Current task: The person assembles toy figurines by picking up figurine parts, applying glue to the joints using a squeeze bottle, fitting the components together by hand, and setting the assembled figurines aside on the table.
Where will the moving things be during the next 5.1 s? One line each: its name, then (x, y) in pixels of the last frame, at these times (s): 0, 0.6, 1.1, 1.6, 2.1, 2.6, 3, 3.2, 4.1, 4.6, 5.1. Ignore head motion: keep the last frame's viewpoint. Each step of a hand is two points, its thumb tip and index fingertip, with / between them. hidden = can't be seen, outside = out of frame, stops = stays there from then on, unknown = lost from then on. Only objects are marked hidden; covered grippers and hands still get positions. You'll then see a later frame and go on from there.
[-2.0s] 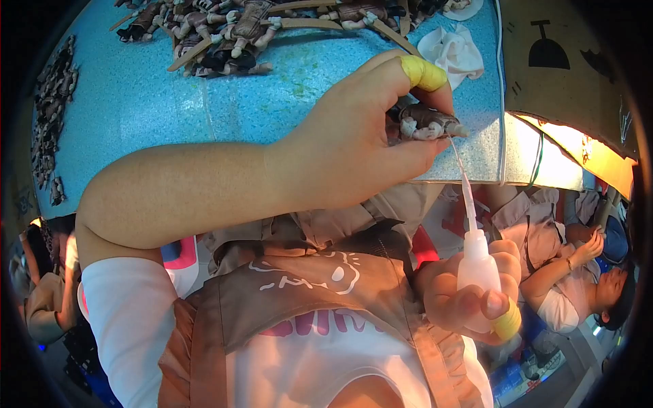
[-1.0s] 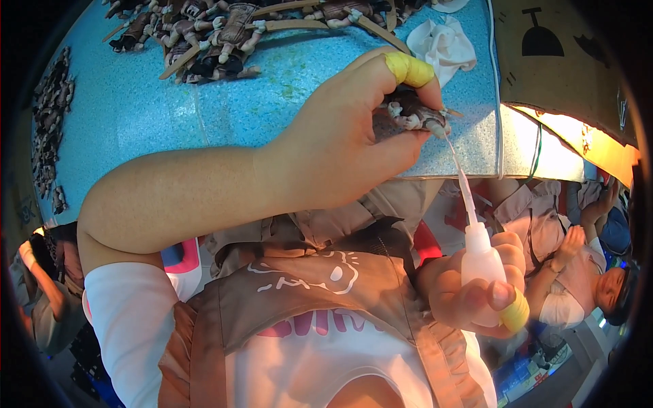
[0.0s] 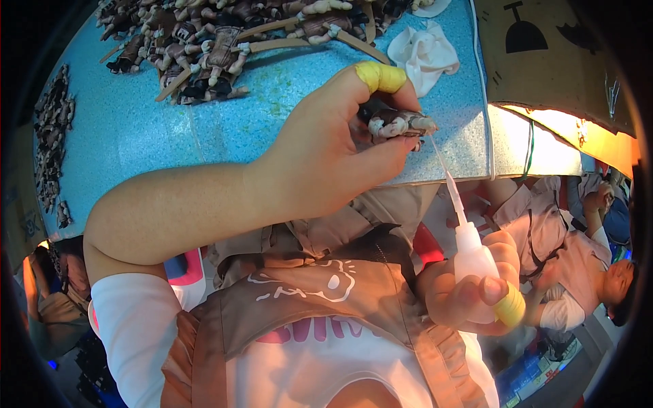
white squeeze glue bottle: (474, 265) (471, 268) (517, 169) (468, 99) stops
brown toy warrior figurine: (398, 123) (395, 125) (392, 126) (372, 120) (399, 143) (406, 167) (401, 170) (414, 173) (406, 171) (427, 180) (426, 181)
small beige figurine part: hidden hidden hidden hidden hidden (450, 178) (436, 173) (437, 180) (437, 165) (437, 157) (429, 156)
left hand: (395, 147)/(407, 102) (394, 147)/(404, 100) (401, 154)/(412, 105) (384, 141)/(386, 95) (397, 166)/(415, 129) (406, 193)/(420, 153) (396, 188)/(424, 155) (397, 187)/(430, 155) (400, 178)/(425, 156) (407, 214)/(429, 142) (407, 218)/(426, 146)
right hand: (480, 286)/(475, 280) (476, 276)/(487, 276) (509, 167)/(514, 141) (459, 121)/(488, 110) (537, 132)/(539, 129) (438, 187)/(464, 179) (419, 195)/(447, 187) (414, 194)/(436, 192) (412, 189)/(432, 176) (397, 204)/(446, 144) (392, 213)/(442, 149)

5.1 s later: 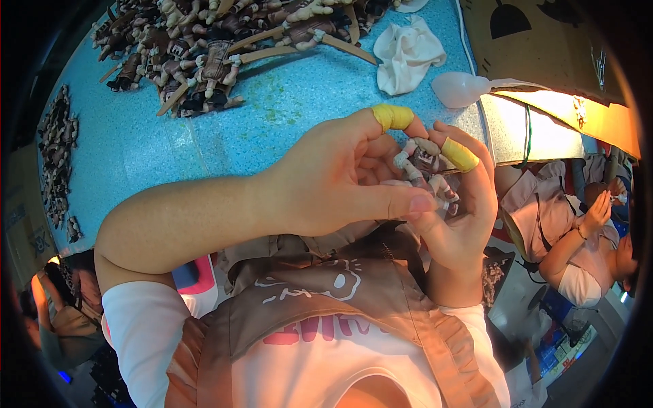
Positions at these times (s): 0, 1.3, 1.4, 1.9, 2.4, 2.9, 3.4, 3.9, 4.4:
white squeeze glue bottle: (458, 89) (458, 89) (458, 89) (458, 89) (464, 85) (471, 89) (452, 89) (532, 191) (493, 279)
brown toy warrior figurine: (425, 170) (406, 174) (407, 178) (406, 159) hidden hidden hidden hidden hidden
brown toy warrior figurine: hidden hidden hidden hidden (132, 71) (132, 71) (77, 90) (405, 105) (414, 120)
left hand: (409, 208)/(423, 137) (391, 204)/(427, 153) (397, 206)/(431, 155) (400, 187)/(433, 132) (330, 162)/(349, 137) (122, 98)/(109, 63) (54, 107)/(69, 76) (406, 109)/(407, 83) (416, 146)/(419, 98)
right hand: (395, 205)/(438, 138) (417, 202)/(428, 162) (416, 198)/(425, 162) (427, 182)/(448, 125) (448, 91)/(469, 67) (451, 89)/(467, 67) (431, 96)/(473, 75) (533, 198)/(534, 161) (482, 270)/(523, 262)

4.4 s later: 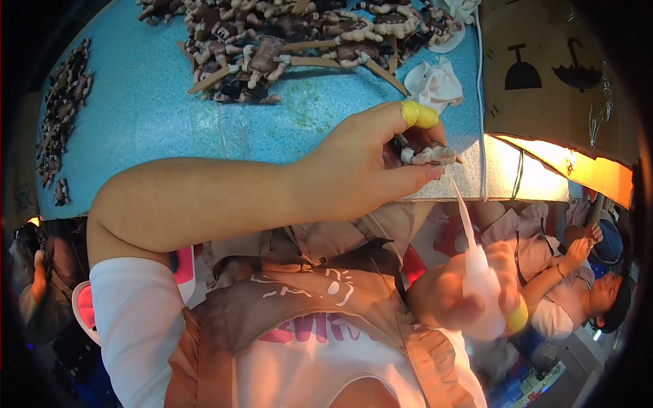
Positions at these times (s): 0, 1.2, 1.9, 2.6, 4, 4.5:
white squeeze glue bottle: (482, 291) (470, 293) (484, 289) (480, 289) (469, 141) (469, 141)
brown toy warrior figurine: (426, 154) (425, 160) (424, 157) (426, 161) (412, 154) (418, 163)
left hand: (424, 177)/(434, 136) (425, 181)/(440, 147) (424, 178)/(438, 147) (416, 181)/(432, 143) (396, 166)/(403, 133) (408, 176)/(420, 141)
right hand: (469, 287)/(503, 283) (466, 310)/(481, 301) (484, 302)/(506, 293) (470, 312)/(493, 296) (469, 154)/(497, 147) (529, 120)/(533, 118)

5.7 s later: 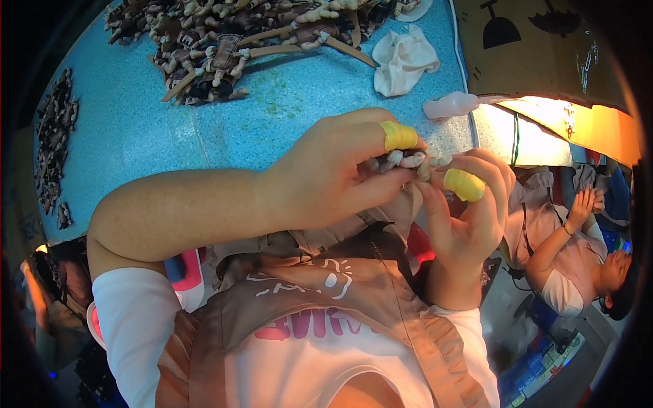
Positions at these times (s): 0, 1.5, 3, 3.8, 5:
white squeeze glue bottle: (451, 106) (451, 106) (451, 106) (451, 106) (464, 98)
brown toy warrior figurine: (402, 161) (408, 174) (425, 173) (408, 167) (42, 108)
small beige figurine part: (430, 166) (416, 162) (429, 151) hidden hidden
left hand: (397, 181)/(422, 147) (398, 202)/(417, 130) (408, 211)/(424, 138) (405, 187)/(435, 123) unknown
right hand: (421, 181)/(447, 175) (430, 179)/(435, 156) (420, 212)/(441, 144) (400, 188)/(425, 152) (439, 98)/(467, 76)

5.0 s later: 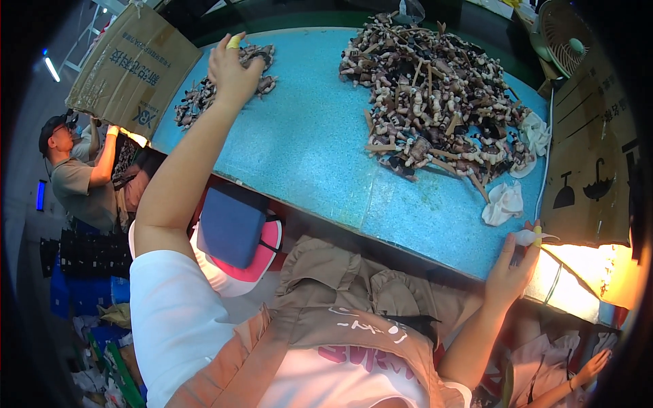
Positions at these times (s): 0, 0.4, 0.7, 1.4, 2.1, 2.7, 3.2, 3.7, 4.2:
white squeeze glue bottle: (527, 238) (519, 238) (527, 245) (542, 320) (503, 314) (503, 319) (504, 315) (509, 320) (509, 318)
brown toy warrior figurine: (354, 67) (348, 63) (345, 79) (481, 233) (480, 246) stops
left hand: (260, 53)/(247, 37) (351, 62)/(339, 50) (348, 88)/(347, 69) (478, 242)/(489, 220) (474, 255)/(490, 236) (471, 257)/(490, 237) (474, 258)/(491, 239) (475, 258)/(490, 238) (480, 259)/(491, 235)
right hand: (512, 235)/(535, 224) (514, 245)/(534, 231) (519, 251)/(532, 237) (536, 328)/(556, 306) (493, 336)/(515, 326) (493, 337)/(516, 334) (495, 334)/(515, 327) (505, 343)/(521, 332) (499, 337)/(513, 333)

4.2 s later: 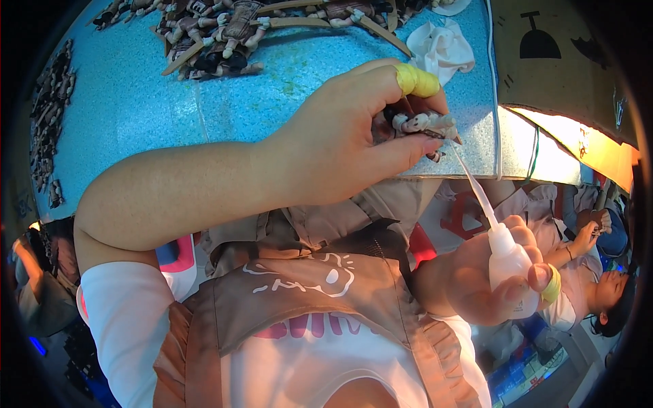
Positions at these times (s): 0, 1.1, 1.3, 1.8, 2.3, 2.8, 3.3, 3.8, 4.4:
white squeeze glue bottle: (510, 269) (501, 116) (477, 107) (483, 108) stops
brown toy warrior figurine: (420, 124) (396, 127) (393, 118) (397, 121) (405, 146) (421, 168) (422, 173) (426, 177) (433, 174)
left hand: (431, 155)/(437, 110) (390, 143)/(402, 106) (387, 137)/(398, 100) (388, 134)/(403, 103) (398, 161)/(418, 125) (410, 190)/(431, 157) (410, 195)/(440, 163) (402, 192)/(442, 163) (422, 180)/(442, 151)
right hand: (496, 287)/(516, 279) (478, 127)/(490, 113) (457, 117)/(479, 113) (552, 81)/(548, 80) (569, 125)/(568, 119) (451, 192)/(480, 188) (435, 193)/(459, 189) (431, 190)/(448, 178) (417, 203)/(463, 167)

